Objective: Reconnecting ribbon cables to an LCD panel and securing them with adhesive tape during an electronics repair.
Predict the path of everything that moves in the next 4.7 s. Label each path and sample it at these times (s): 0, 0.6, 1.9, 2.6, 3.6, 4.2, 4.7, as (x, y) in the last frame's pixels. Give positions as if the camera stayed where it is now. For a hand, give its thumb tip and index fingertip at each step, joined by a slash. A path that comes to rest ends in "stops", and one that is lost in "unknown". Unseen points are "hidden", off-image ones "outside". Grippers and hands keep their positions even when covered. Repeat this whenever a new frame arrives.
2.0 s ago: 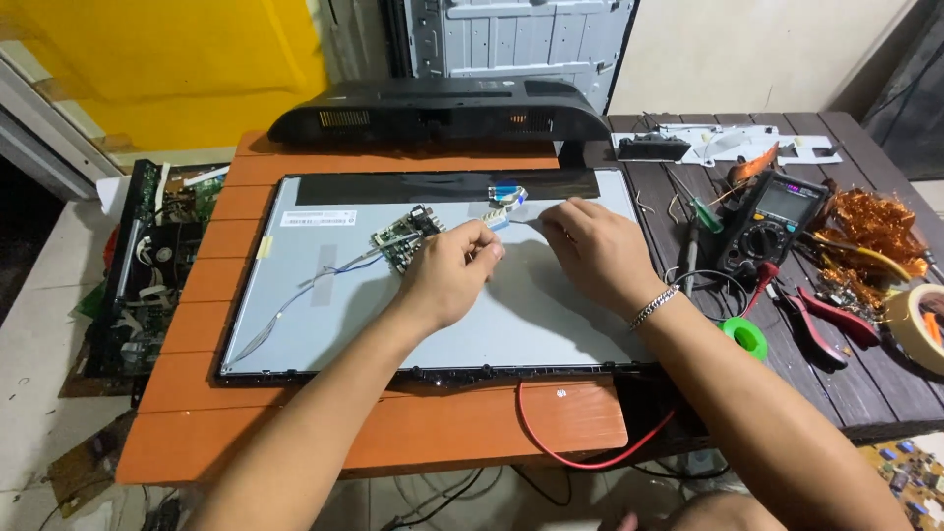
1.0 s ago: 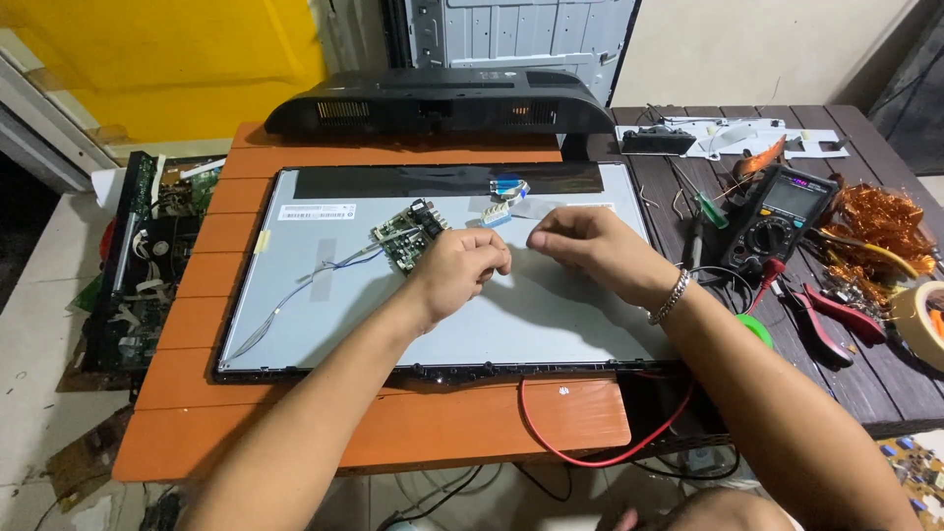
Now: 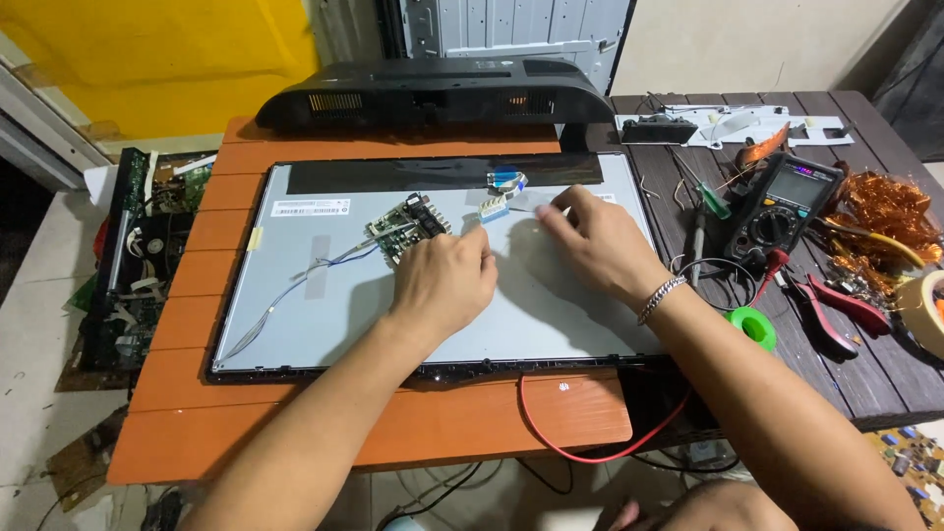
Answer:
right hand: (541, 211)/(557, 212) (521, 242)/(522, 242) (517, 246)/(522, 246) (520, 249)/(521, 251) (535, 245)/(532, 237) stops

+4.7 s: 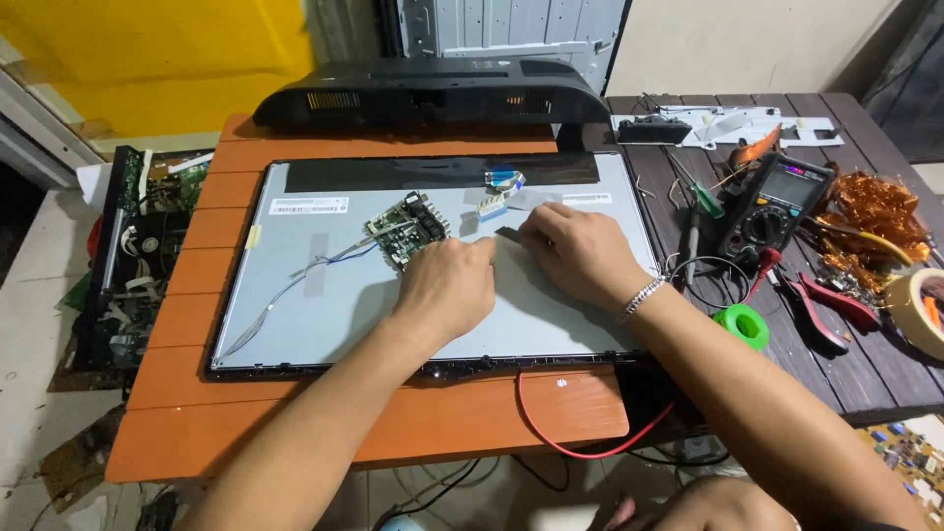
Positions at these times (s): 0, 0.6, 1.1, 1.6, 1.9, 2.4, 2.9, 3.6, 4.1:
thin metal cutter blade: (512, 235) (509, 250) (512, 236) (526, 220) (507, 242) (508, 245) (522, 227) (510, 244) (526, 226)

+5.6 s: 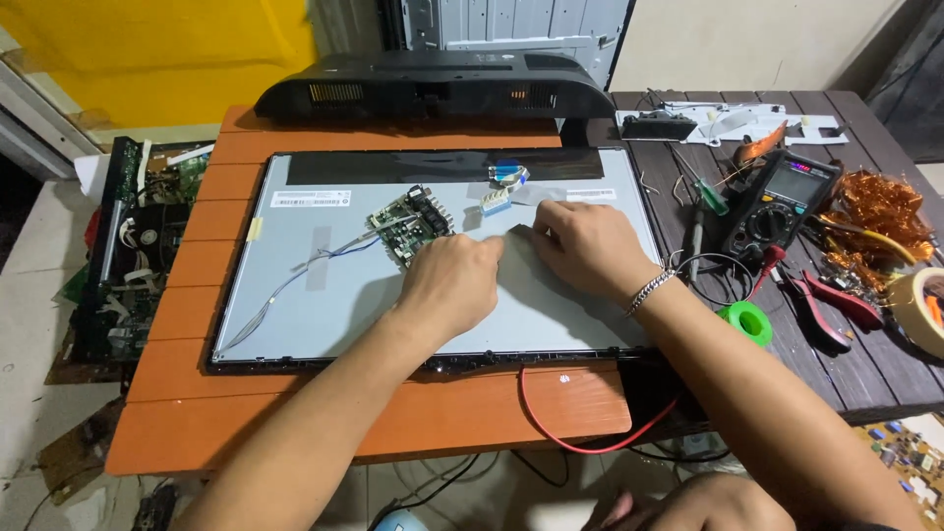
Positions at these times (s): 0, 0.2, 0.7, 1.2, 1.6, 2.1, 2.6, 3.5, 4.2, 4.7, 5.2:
right hand: (543, 235)/(549, 231) (550, 227)/(559, 222) (538, 236)/(545, 229) (533, 247)/(538, 243) (540, 235)/(543, 229) (544, 227)/(547, 221) (541, 226)/(553, 223) (530, 242)/(533, 235) (540, 234)/(549, 232) (529, 248)/(530, 239) (536, 241)/(544, 237)

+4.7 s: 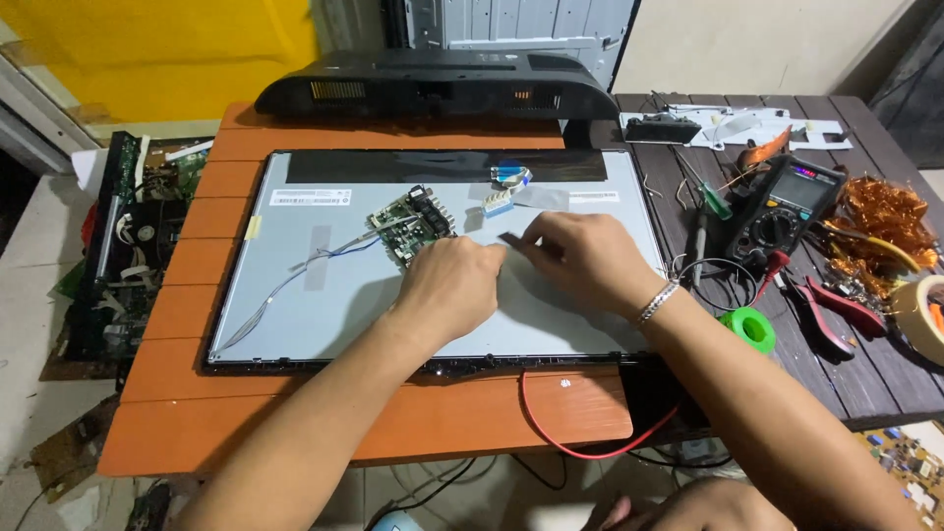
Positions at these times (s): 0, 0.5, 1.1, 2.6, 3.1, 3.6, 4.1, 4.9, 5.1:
thin metal cutter blade: (513, 242) (522, 236) (517, 244) (570, 240) (563, 232) (557, 226) (551, 220) (553, 236) (552, 235)
left hand: (474, 263)/(485, 276) (471, 264)/(488, 274) (474, 263)/(487, 273) (498, 256)/(510, 261) (510, 248)/(517, 251) (515, 239)/(522, 241) (502, 226)/(513, 230) (481, 195)/(495, 210) (485, 199)/(499, 213)
right hand: (533, 248)/(533, 239) (539, 241)/(547, 237) (535, 253)/(536, 242) (558, 215)/(552, 184) (548, 220)/(543, 220) (546, 224)/(544, 224) (566, 228)/(576, 220) (571, 247)/(578, 236) (570, 249)/(579, 238)

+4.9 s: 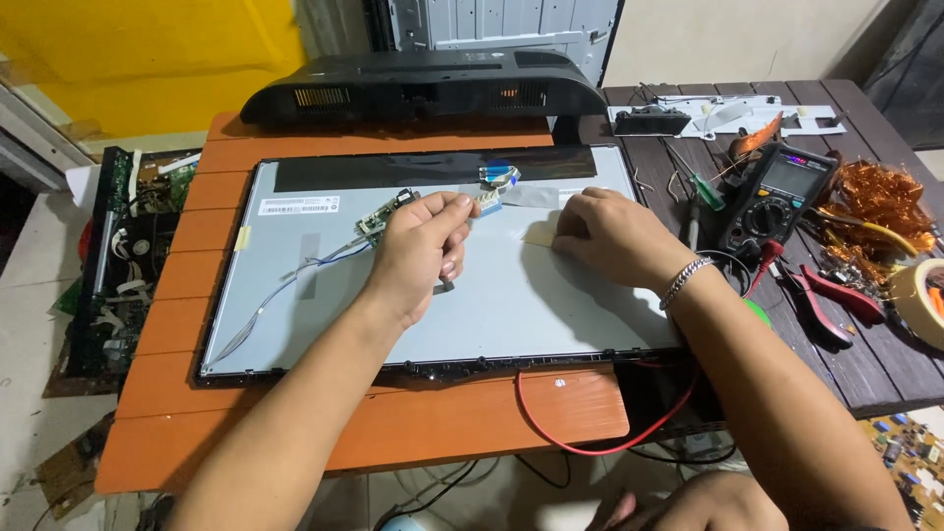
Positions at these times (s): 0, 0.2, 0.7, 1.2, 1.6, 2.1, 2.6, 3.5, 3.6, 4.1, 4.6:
thin metal cutter blade: (541, 235) (541, 234) (578, 217) (586, 224) (581, 230) (560, 247) stops
left hand: (463, 197)/(478, 211) (467, 201)/(483, 215) (469, 202)/(481, 214) (471, 203)/(486, 217) (472, 204)/(487, 218) (506, 256)/(504, 262) (511, 264)/(511, 270) stops
right hand: (560, 245)/(567, 234) (559, 248)/(568, 236) (595, 224)/(607, 205) (628, 257)/(624, 227) (621, 253)/(618, 231) (579, 257)/(592, 239) (584, 259)/(593, 246) (585, 261)/(589, 243) (585, 262)/(591, 244) (585, 261)/(590, 248) (580, 263)/(585, 252)

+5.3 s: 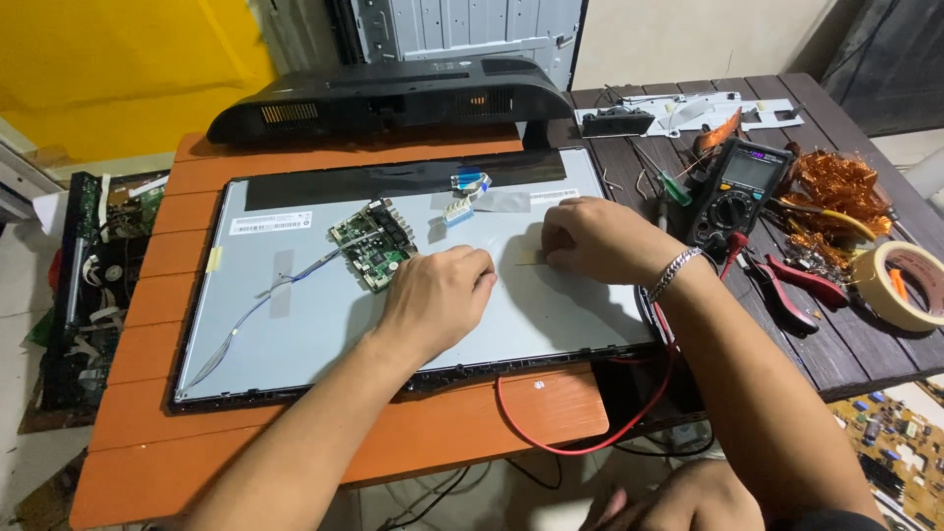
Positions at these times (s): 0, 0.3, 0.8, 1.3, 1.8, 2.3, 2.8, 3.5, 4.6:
thin metal cutter blade: (531, 257) (536, 243) (582, 242) (582, 242) (565, 232) (569, 232) (554, 220) (517, 242) (522, 245)
left hand: (483, 271)/(482, 281) (497, 285)/(488, 285) (539, 258)/(538, 234) (534, 238)/(533, 235) (530, 235)/(531, 239) (533, 237)/(534, 230) (479, 250)/(474, 221) (476, 268)/(468, 271) (490, 280)/(466, 264)
right hand: (550, 263)/(557, 251) (551, 244)/(561, 232) (687, 181)/(679, 175) (612, 238)/(613, 227) (589, 237)/(582, 215) (589, 238)/(585, 220) (559, 238)/(562, 230) (542, 253)/(540, 238) (545, 250)/(547, 246)

